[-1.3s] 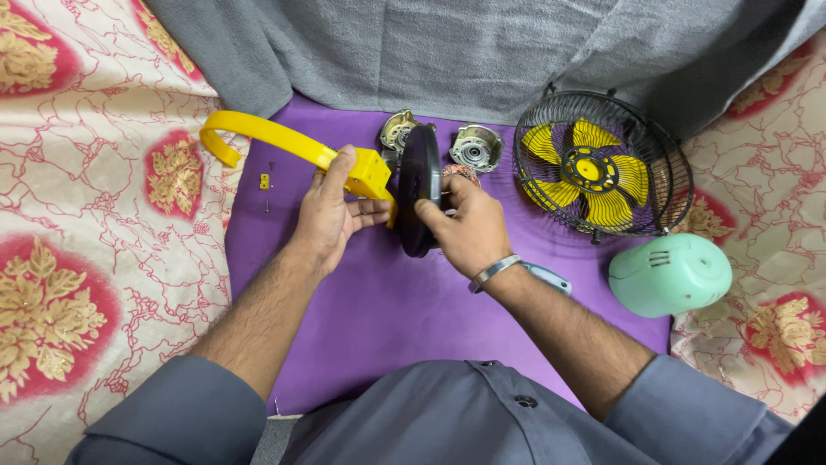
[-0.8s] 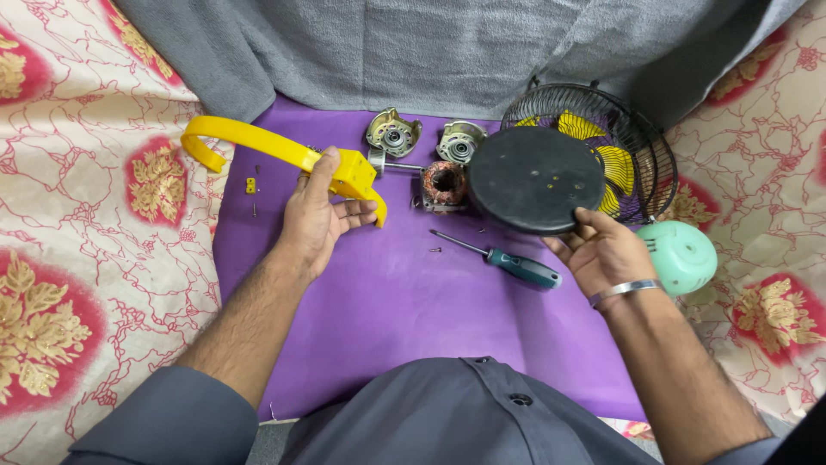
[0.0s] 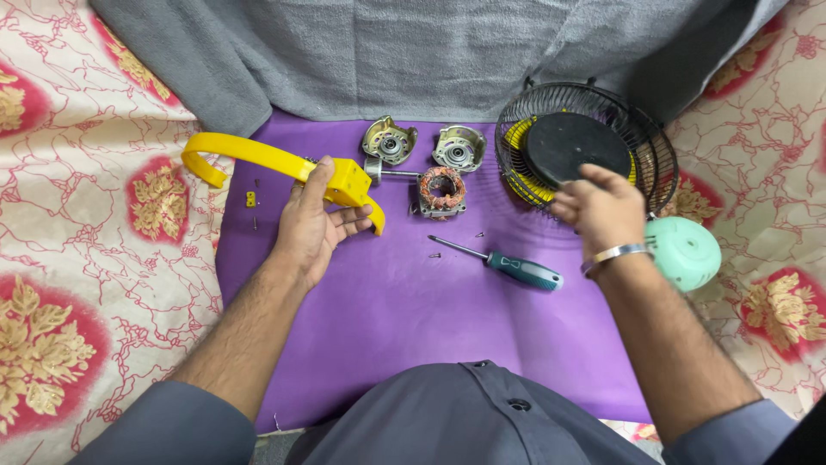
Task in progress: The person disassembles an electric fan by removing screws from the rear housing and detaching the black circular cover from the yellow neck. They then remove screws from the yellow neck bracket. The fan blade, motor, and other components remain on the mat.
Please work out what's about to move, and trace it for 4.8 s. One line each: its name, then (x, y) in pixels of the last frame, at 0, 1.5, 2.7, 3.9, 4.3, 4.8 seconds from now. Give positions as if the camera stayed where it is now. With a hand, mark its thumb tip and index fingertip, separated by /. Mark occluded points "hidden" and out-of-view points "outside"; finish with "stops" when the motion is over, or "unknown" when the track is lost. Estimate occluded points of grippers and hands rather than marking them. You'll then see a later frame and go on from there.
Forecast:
yellow curved fan neck bracket: (343, 182) (432, 240) (427, 232) (397, 247) stops
black circular cover: (577, 150) (575, 168) stops
teal-handled screwdriver: (508, 266) hidden (520, 267) (482, 207) (491, 210) (479, 213)
left hand: (325, 162)/(334, 170) (405, 231)/(409, 214) (409, 225)/(403, 203) (403, 272)/(391, 227) (406, 276)/(392, 232) (410, 274)/(392, 230)
right hand: (575, 187)/(584, 171) (475, 222)/(472, 213) (547, 272)/(551, 246) (470, 217)/(507, 157) (478, 226)/(525, 161) (468, 229)/(500, 166)

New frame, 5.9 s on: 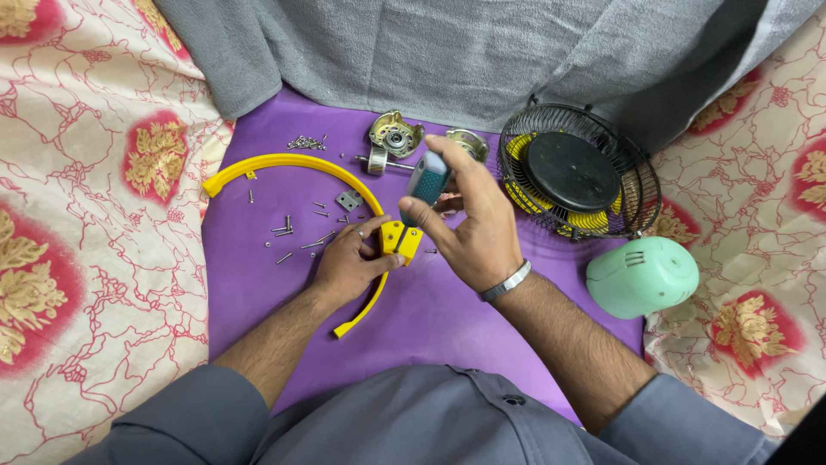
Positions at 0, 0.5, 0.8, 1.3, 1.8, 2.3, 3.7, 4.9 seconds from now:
teal-handled screwdriver: (423, 189) (419, 200) (418, 201) (417, 205) (414, 199) (418, 202) (421, 199) (423, 195)
right hand: (406, 206)/(432, 138) (414, 189)/(421, 153) (407, 189)/(422, 159) (409, 194)/(424, 162) (406, 195)/(422, 145) (418, 171)/(425, 149) (425, 172)/(434, 146) (432, 165)/(433, 134)

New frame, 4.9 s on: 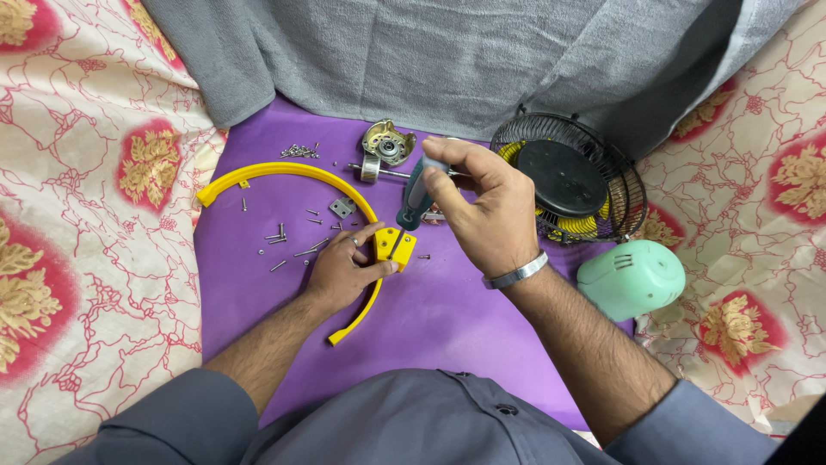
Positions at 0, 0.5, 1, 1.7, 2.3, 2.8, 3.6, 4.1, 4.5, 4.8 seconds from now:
right hand: (426, 171)/(427, 141) (424, 172)/(434, 147) (430, 172)/(435, 144) (437, 163)/(445, 140) (423, 167)/(429, 144) (427, 164)/(433, 137) (411, 177)/(425, 146) (419, 179)/(424, 146) (419, 172)/(430, 134) (419, 166)/(430, 128)

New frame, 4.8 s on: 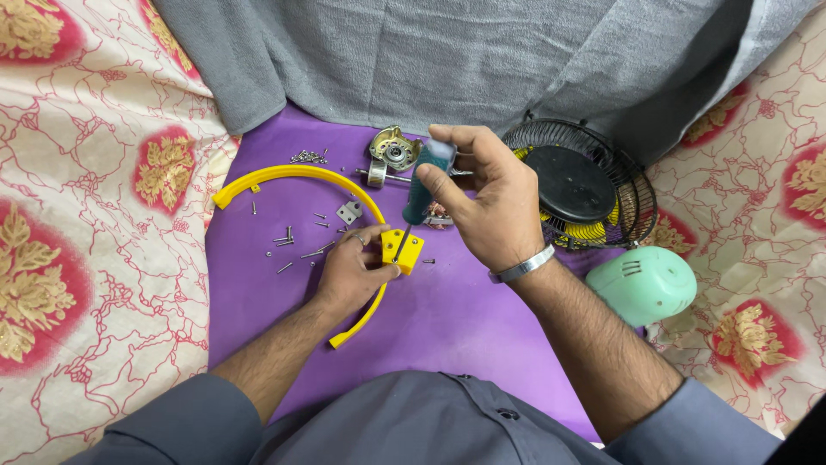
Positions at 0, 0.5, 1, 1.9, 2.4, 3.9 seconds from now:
yellow curved fan neck bracket: (398, 247) (394, 256) (398, 257) (392, 248) (395, 254) (359, 232)
teal-handled screwdriver: (422, 192) (419, 194) (415, 199) (451, 199) (436, 197) (464, 232)
left hand: (395, 271)/(388, 230) (390, 276)/(393, 262) (383, 259)/(393, 258) (380, 253)/(384, 247) (383, 259)/(387, 251) (371, 245)/(357, 228)
right hand: (424, 174)/(436, 136) (422, 175)/(428, 126) (414, 172)/(421, 145) (454, 169)/(473, 143) (445, 175)/(460, 137) (516, 220)/(521, 201)

